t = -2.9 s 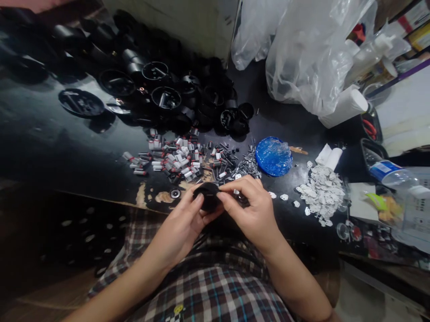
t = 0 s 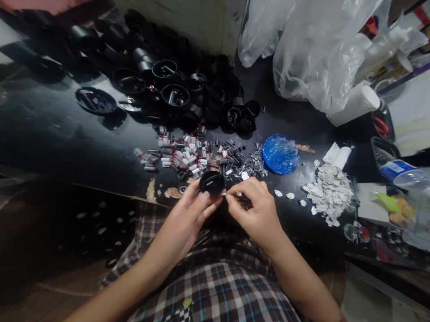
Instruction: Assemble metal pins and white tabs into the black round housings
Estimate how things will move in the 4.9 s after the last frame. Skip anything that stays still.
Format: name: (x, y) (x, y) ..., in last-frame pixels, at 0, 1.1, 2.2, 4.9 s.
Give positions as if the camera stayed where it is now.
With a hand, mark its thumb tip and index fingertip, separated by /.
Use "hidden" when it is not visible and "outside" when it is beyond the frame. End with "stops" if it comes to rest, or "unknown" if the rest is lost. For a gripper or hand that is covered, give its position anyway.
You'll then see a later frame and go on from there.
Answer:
black round housing: (212, 184) (226, 191) (226, 192) hidden
small metal-tipped hand tool: (241, 198) (286, 196) hidden (225, 205)
white tab: (278, 193) (280, 192) (230, 198) hidden
left hand: (213, 192)/(213, 181) (222, 193)/(227, 187) (223, 199)/(222, 189) (90, 72)/(89, 72)
right hand: (230, 196)/(227, 197) (277, 194)/(279, 190) (233, 204)/(230, 203) (217, 205)/(204, 198)

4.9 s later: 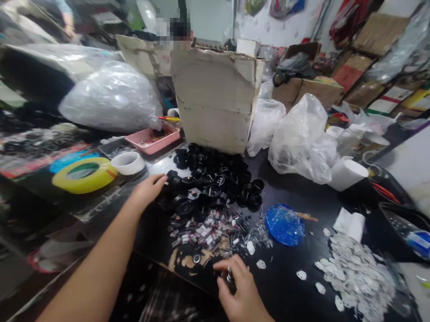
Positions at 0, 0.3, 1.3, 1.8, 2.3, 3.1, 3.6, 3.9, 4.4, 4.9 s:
black round housing: hidden hidden (156, 208) (208, 266) (200, 239) (197, 245) (205, 245) (209, 250) (225, 251) (227, 249)
small metal-tipped hand tool: (229, 278) (256, 187) (237, 231) (227, 266) hidden hidden (238, 249) (243, 251) (293, 239) (285, 244)
grey pin with red ring: hidden hidden hidden hidden hidden hidden (222, 248) (225, 248) (281, 233) (278, 231)
left hand: (166, 177)/(164, 176) (151, 189)/(148, 184) (159, 215)/(150, 202) (204, 279)/(207, 250) (199, 239)/(201, 232) (199, 244)/(200, 237) (205, 246)/(206, 238) (208, 252)/(208, 243) (227, 253)/(227, 243) (227, 248)/(227, 242)
right hand: (223, 278)/(212, 269) (253, 194)/(253, 179) (223, 232)/(222, 222) (212, 270)/(216, 267) (222, 235)/(221, 233) (227, 234)/(228, 234) (227, 247)/(224, 247) (228, 249)/(226, 247) (280, 236)/(282, 239) (280, 230)/(282, 233)

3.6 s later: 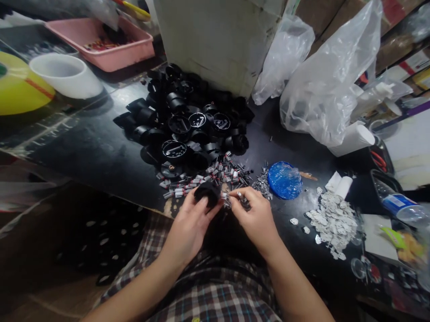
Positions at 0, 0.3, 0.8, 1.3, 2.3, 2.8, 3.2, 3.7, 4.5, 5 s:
black round housing: (206, 195) (211, 200) (227, 201) (229, 200) (238, 207) (237, 228) (221, 212) (218, 203) (223, 203) (227, 212)
small metal-tipped hand tool: (243, 200) (249, 202) (296, 195) (290, 199) (274, 209) (265, 225) hidden hidden (257, 217) (258, 221)
grey pin with red ring: (226, 199) (229, 199) (284, 189) (278, 187) (252, 204) hidden hidden hidden hidden hidden
left hand: (207, 195)/(206, 188) (211, 201)/(210, 193) (231, 203)/(228, 194) (231, 199)/(228, 193) (237, 206)/(239, 200) (234, 224)/(239, 219) (221, 212)/(226, 207) (218, 201)/(223, 195) (225, 203)/(228, 197) (224, 208)/(229, 201)
right hand: (232, 198)/(228, 198) (234, 200)/(231, 198) (284, 192)/(284, 194) (281, 186)/(281, 189) (257, 204)/(257, 208) (248, 227)/(248, 230) (244, 203)/(239, 205) (241, 198)/(241, 198) (244, 211)/(245, 210) (243, 212)/(241, 209)

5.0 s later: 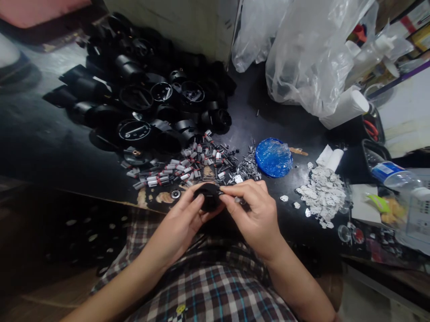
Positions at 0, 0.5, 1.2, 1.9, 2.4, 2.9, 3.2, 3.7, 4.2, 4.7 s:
black round housing: (208, 197) (207, 202) (204, 201) (202, 207) (192, 193) (199, 194) (212, 193) (216, 199) (226, 201) (223, 197)
small metal-tipped hand tool: (242, 203) (240, 207) (230, 207) (222, 215) (223, 190) (233, 202) (234, 205) (255, 205) (273, 206) (289, 206)
white tab: (284, 198) (284, 198) (284, 198) (284, 198) (284, 198) (284, 198) (284, 198) (284, 198) (284, 198) (275, 198)
left hand: (204, 192)/(210, 185) (207, 196)/(213, 189) (204, 194)/(209, 188) (200, 208)/(202, 199) (195, 192)/(197, 185) (200, 192)/(204, 186) (209, 199)/(209, 188) (218, 209)/(217, 197) (222, 206)/(225, 199) (216, 201)/(228, 196)
right hand: (225, 196)/(221, 192) (218, 205)/(220, 207) (221, 208)/(216, 200) (224, 215)/(218, 219) (223, 189)/(223, 190) (220, 198)/(219, 199) (222, 197)/(221, 201) (222, 201)/(221, 207) (248, 204)/(243, 199) (274, 199)/(270, 201)

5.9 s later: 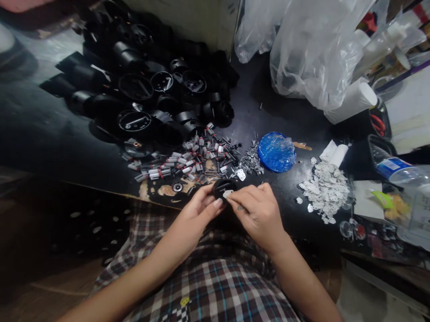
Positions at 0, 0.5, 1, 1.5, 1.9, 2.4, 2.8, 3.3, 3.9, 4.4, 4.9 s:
black round housing: (134, 121) (134, 121) (134, 121) (129, 127) (195, 192) (156, 172) (169, 169) (186, 185) (173, 176) (182, 182) (206, 173)
small metal-tipped hand tool: hidden hidden (209, 205) (212, 208) (221, 192) (203, 168) (220, 165) (217, 190) (226, 174) (229, 187) (294, 162)
grey pin with red ring: hidden hidden hidden hidden hidden hidden hidden hidden (206, 172) (205, 183) (281, 155)
left hand: (223, 198)/(222, 188) (227, 196)/(220, 194) (100, 215)/(82, 194) (138, 145)/(142, 140) (185, 205)/(175, 186) (149, 172)/(151, 162) (169, 167)/(167, 158) (182, 184)/(183, 175) (176, 174)/(177, 168) (183, 181)/(185, 175) (206, 170)/(205, 164)
right hand: (233, 200)/(227, 198) (229, 207)/(225, 209) (205, 206)/(192, 200) (208, 204)/(195, 196) (203, 192)/(205, 186) (196, 168)/(198, 166) (206, 163)/(203, 161) (206, 187)/(199, 182) (214, 173)/(211, 172) (210, 184)/(207, 181) (283, 156)/(283, 160)

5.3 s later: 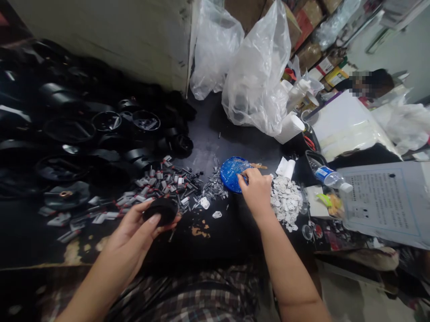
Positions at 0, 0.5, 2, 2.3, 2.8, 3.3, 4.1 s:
black round housing: (161, 212) (168, 217) (111, 249) (94, 247) (132, 232) (147, 245) (150, 249)
small metal-tipped hand tool: (245, 179) hidden hidden hidden (182, 229) (182, 237) (185, 247)
grey pin with red ring: (239, 175) (221, 186) hidden hidden hidden hidden hidden
left hand: (160, 210)/(159, 202) (164, 214)/(168, 206) (112, 245)/(123, 234) (93, 242)/(100, 230) (133, 230)/(137, 226) (141, 237)/(151, 225) (144, 240)/(157, 228)
right hand: (240, 174)/(241, 177) (226, 187)/(227, 190) (159, 233)/(156, 234) (141, 227)/(148, 225) (159, 230)/(162, 228) (160, 235)/(156, 235) (159, 249)/(158, 249)

